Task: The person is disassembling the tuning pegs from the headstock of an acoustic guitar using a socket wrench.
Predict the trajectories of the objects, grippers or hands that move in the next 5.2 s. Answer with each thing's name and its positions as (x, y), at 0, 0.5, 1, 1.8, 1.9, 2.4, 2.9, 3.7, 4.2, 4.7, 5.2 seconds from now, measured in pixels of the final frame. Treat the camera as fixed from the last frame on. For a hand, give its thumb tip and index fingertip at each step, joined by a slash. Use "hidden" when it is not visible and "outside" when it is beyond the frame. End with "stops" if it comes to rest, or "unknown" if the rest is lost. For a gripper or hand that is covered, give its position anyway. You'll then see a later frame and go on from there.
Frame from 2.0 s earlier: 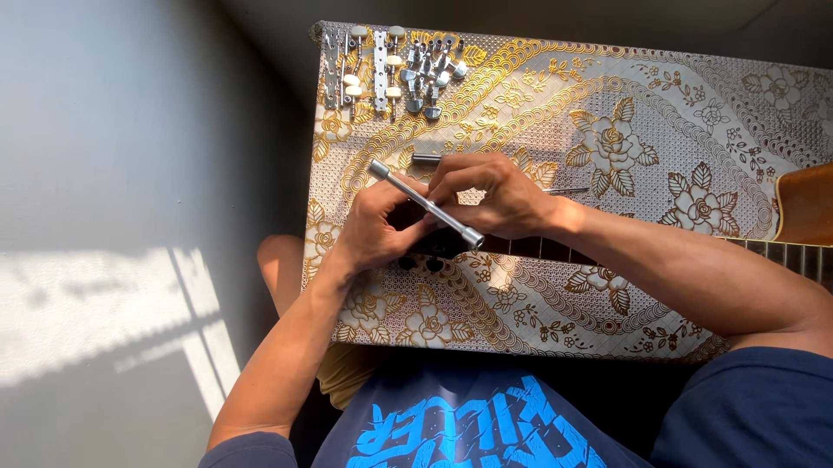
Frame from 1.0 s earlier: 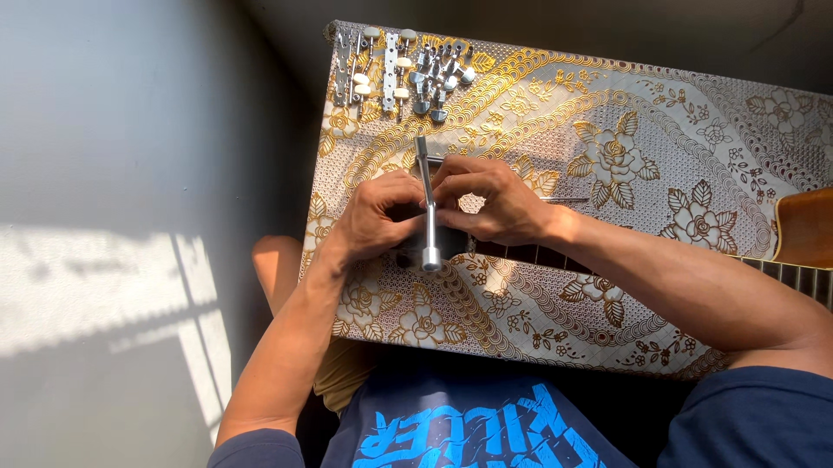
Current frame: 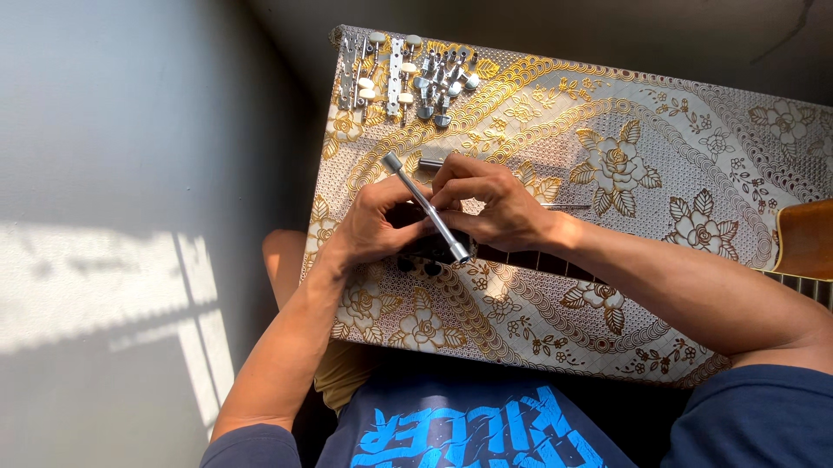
left hand: (441, 219)/(436, 210) (444, 219)/(430, 217) (449, 220)/(435, 217) (448, 224)/(432, 218) (444, 220)/(429, 215) (447, 221)/(423, 220) (447, 218)/(437, 220) (446, 215)/(425, 218) (444, 219)/(432, 221) (450, 220)/(432, 212) (448, 220)/(421, 220)

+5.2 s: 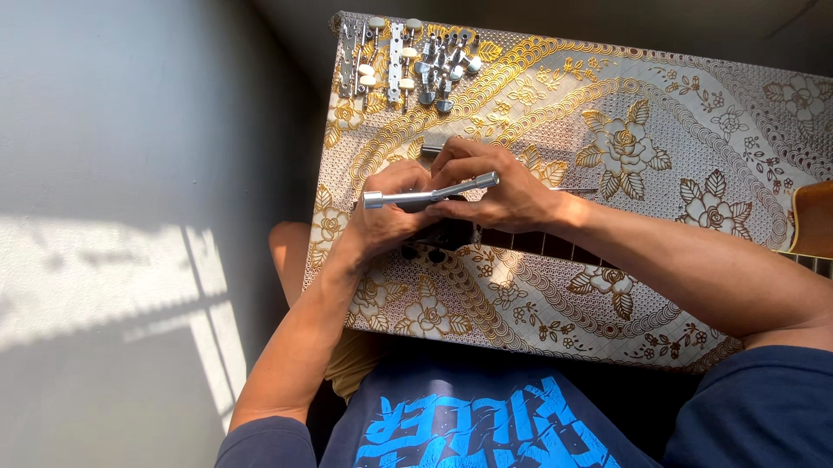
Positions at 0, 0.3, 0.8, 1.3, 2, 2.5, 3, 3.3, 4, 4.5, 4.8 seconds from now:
left hand: (451, 206)/(424, 207) (444, 202)/(438, 199) (454, 207)/(434, 204) (450, 208)/(435, 208) (443, 207)/(434, 205) (451, 205)/(447, 204) (453, 209)/(433, 205) (444, 203)/(438, 204) (446, 207)/(444, 200) (447, 202)/(432, 205) (441, 205)/(437, 204)

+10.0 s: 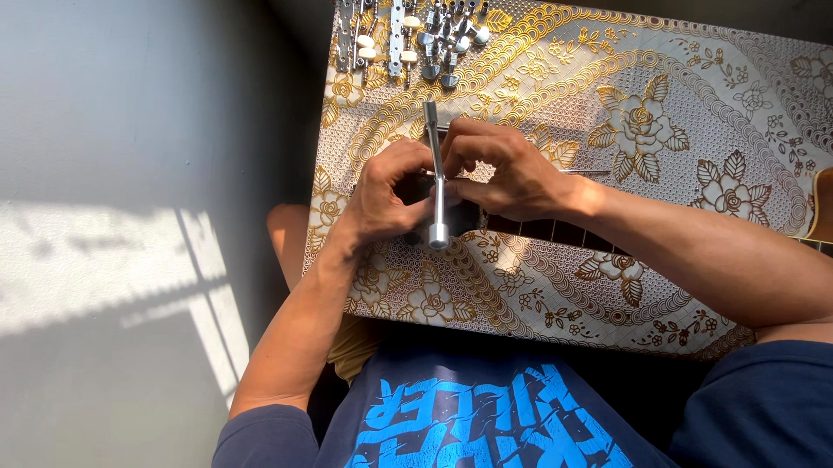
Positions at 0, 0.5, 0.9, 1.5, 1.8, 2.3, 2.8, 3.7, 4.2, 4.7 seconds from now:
left hand: (455, 185)/(446, 181) (461, 189)/(432, 186) (456, 187)/(441, 180) (459, 189)/(446, 180) (459, 187)/(444, 185) (455, 187)/(442, 183) (462, 191)/(434, 187) (460, 188)/(433, 187) (456, 193)/(428, 191) (457, 196)/(436, 181)

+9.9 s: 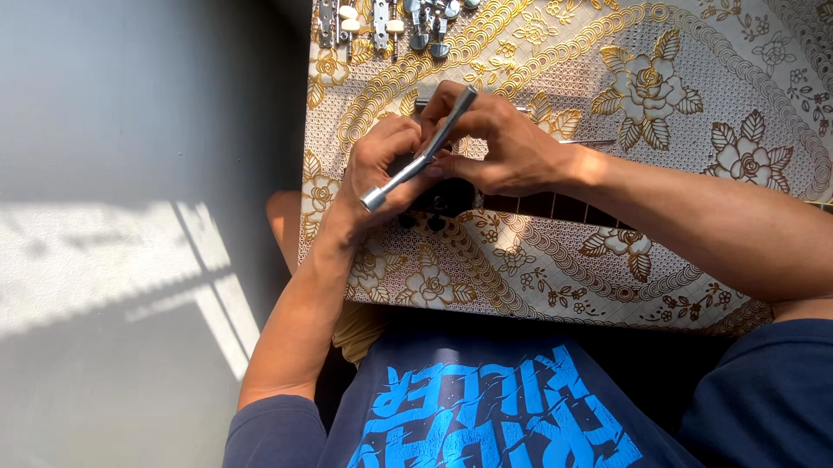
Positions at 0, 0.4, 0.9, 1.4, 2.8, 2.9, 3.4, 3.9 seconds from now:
chrome Y-shaped socket wrench: (426, 157) (428, 160) (426, 159) (428, 162) (428, 165) (428, 170) (482, 72) (504, 46)
left hand: (448, 167)/(423, 164) (446, 170)/(433, 153) (450, 176)/(435, 160) (440, 170)/(436, 170) (452, 175)/(422, 171) (448, 179)/(428, 165) (446, 177)/(446, 155) (449, 169)/(447, 156)
right hand: (431, 164)/(427, 158) (429, 173)/(431, 160) (435, 171)/(430, 162) (436, 167)/(433, 158) (429, 183)/(424, 167) (428, 182)/(421, 171) (459, 94)/(475, 75) (475, 66)/(501, 53)

